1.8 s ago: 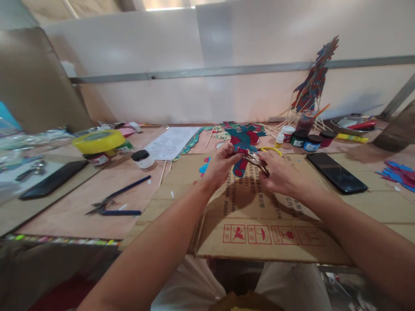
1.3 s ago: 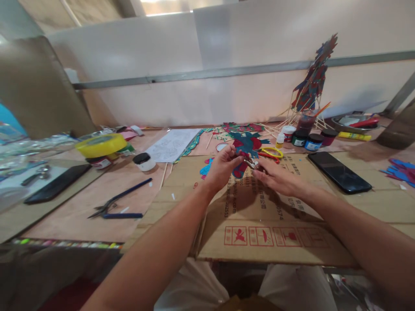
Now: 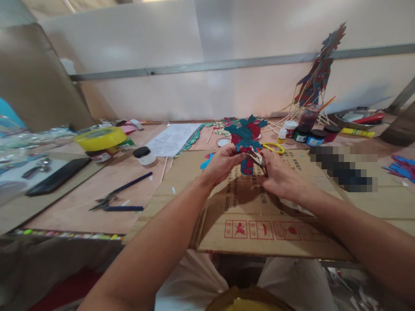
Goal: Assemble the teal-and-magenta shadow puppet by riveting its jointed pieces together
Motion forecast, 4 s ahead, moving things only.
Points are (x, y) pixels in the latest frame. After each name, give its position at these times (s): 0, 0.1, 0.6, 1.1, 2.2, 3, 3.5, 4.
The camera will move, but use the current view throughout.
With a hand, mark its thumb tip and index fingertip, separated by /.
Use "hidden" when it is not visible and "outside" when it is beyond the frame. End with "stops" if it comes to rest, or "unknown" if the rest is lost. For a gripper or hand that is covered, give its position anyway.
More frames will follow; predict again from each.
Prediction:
metal hand punch pliers: (258, 160) (259, 161) (259, 158) (262, 149) (271, 150) (274, 148) (281, 137) (266, 152)
large teal-and-magenta puppet section: (245, 142) (245, 144) (244, 142) (236, 138) (244, 156) (252, 177) (254, 170) (244, 142)
left hand: (252, 156)/(249, 154) (252, 157)/(251, 157) (251, 152)/(245, 151) (244, 147)/(238, 146) (228, 139)/(223, 140) (253, 182)/(251, 182) (254, 171)/(250, 174) (243, 147)/(239, 150)
right hand: (262, 177)/(252, 157) (265, 176)/(256, 159) (264, 169)/(261, 152) (251, 163)/(247, 158) (274, 167)/(269, 166) (275, 166)/(272, 165) (277, 157)/(275, 154) (268, 160)/(268, 163)

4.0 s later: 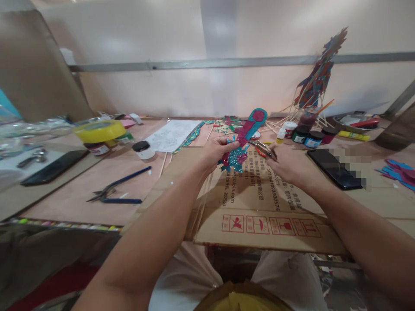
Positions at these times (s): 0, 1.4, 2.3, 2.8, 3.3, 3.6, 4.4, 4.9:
metal hand punch pliers: (265, 150) (260, 152) (260, 154) (260, 155) (260, 155) (259, 157) (259, 157) (257, 161)
large teal-and-magenta puppet section: (244, 140) (247, 138) (251, 146) (252, 144) (254, 142) (255, 144) (249, 145) (248, 145)
left hand: (243, 144)/(239, 147) (244, 145)/(239, 152) (248, 151)/(241, 155) (246, 150)/(241, 155) (247, 151)/(242, 156) (248, 152)/(242, 156) (248, 151)/(243, 155) (249, 160)/(245, 158)
right hand: (266, 159)/(266, 161) (262, 159)/(259, 155) (266, 160)/(260, 156) (263, 158)/(259, 159) (263, 160)/(260, 161) (259, 163)/(258, 162) (255, 168)/(255, 164) (259, 175)/(249, 165)

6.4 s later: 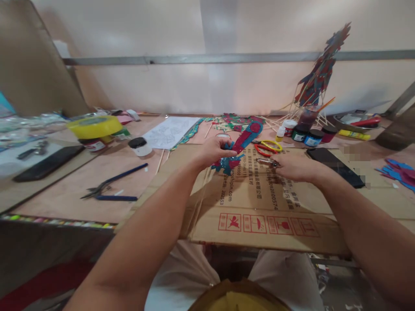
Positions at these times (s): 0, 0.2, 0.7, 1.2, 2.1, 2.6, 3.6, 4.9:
metal hand punch pliers: (269, 162) (275, 146) (265, 160) (273, 159) (266, 153) (282, 151) hidden (261, 147)
large teal-and-magenta puppet section: (242, 144) (237, 157) (243, 178) (255, 176) stops
narrow teal puppet limb with magenta end: hidden hidden hidden (205, 159) (215, 144) (213, 139) (234, 148) (242, 149)
left hand: (240, 156)/(236, 155) (236, 165)/(230, 164) (239, 179)/(244, 173) (216, 144)/(216, 145) (217, 144)/(217, 144) (218, 137)/(213, 134) (241, 153)/(240, 144) (245, 149)/(248, 152)
right hand: (276, 170)/(270, 173) (271, 153)/(270, 157) (265, 175)/(263, 177) (267, 168)/(274, 173) (260, 162)/(266, 166) (266, 151)/(270, 151) unknown

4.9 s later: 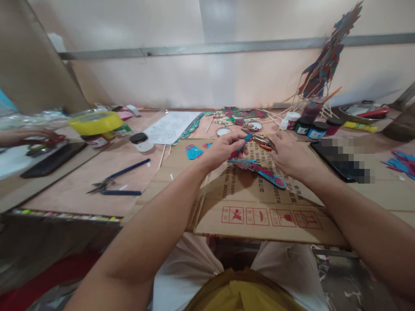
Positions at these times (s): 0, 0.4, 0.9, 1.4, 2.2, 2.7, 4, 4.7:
metal hand punch pliers: (263, 141) (263, 141) (263, 145) (266, 145) (270, 147) (267, 143) (266, 143) (278, 139)
narrow teal puppet limb with magenta end: (244, 143) (244, 143) (244, 146) hidden hidden hidden hidden (207, 111)
left hand: (247, 143)/(250, 146) (245, 144)/(250, 149) (245, 148)/(253, 148) (249, 150)/(259, 148) (251, 150)/(261, 147) (250, 148)/(258, 149) (249, 149)/(256, 148) (209, 112)/(214, 115)
right hand: (272, 148)/(265, 141) (277, 146)/(266, 134) (282, 149)/(266, 137) unknown

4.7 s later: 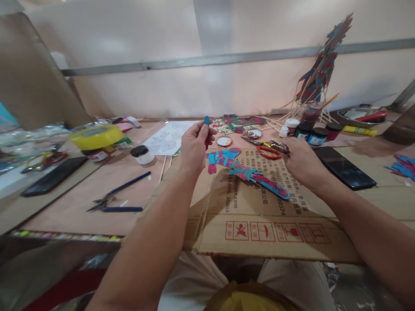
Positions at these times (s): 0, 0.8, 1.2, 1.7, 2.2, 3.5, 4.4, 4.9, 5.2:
metal hand punch pliers: (279, 147) (276, 148) (302, 131) (322, 132) (277, 171) (283, 175) (283, 163) (284, 165) (285, 169)
large teal-and-magenta puppet section: (259, 180) (259, 180) (259, 180) (259, 180) (258, 180) (272, 193) stops
narrow teal puppet limb with magenta end: (207, 124) (202, 125) (204, 127) hidden hidden (218, 144) (182, 135) (191, 143) (198, 147)
left hand: (209, 125)/(215, 127) (205, 124)/(210, 126) (208, 127)/(214, 130) (234, 162)/(224, 165) (236, 166)/(234, 157) (230, 150)/(224, 154) (194, 135)/(191, 139) (203, 147)/(199, 151) (208, 151)/(204, 154)
right hand: (284, 151)/(274, 149) (280, 152)/(274, 154) (293, 138)/(289, 139) (301, 146)/(301, 150) (275, 186)/(268, 178) (283, 194)/(290, 195) (285, 182)/(287, 186) (289, 178)/(290, 176) (290, 180)/(290, 180)

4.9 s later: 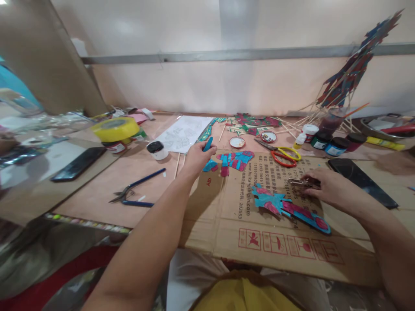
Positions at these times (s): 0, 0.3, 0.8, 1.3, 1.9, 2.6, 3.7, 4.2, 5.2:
metal hand punch pliers: (305, 182) (306, 188) (332, 197) stops
narrow teal puppet limb with magenta end: (207, 145) (214, 149) (237, 173) (227, 192) stops
scissors with yellow and red handles: (281, 153) (281, 153) (281, 153) (283, 156) (299, 171) (304, 170) stops
small flared teal-and-magenta puppet piece: (244, 158) (244, 158) (244, 158) (244, 158) (244, 158) (243, 158) (255, 160) (255, 160) (257, 140)
left hand: (218, 150)/(215, 154) (223, 154)/(218, 157) (243, 182)/(235, 180) (241, 185)/(237, 184) (232, 166)/(228, 170) (209, 145)/(208, 147) (211, 150)/(213, 154) (211, 149)/(213, 153) (208, 147)/(210, 151)
right hand: (302, 189)/(303, 187) (303, 192)/(303, 190) (308, 168)/(307, 172) (291, 165)/(291, 168) (316, 177)/(310, 177) (243, 177)/(238, 174) (261, 165)/(257, 162) (264, 164)/(263, 164) (259, 149)/(264, 149)

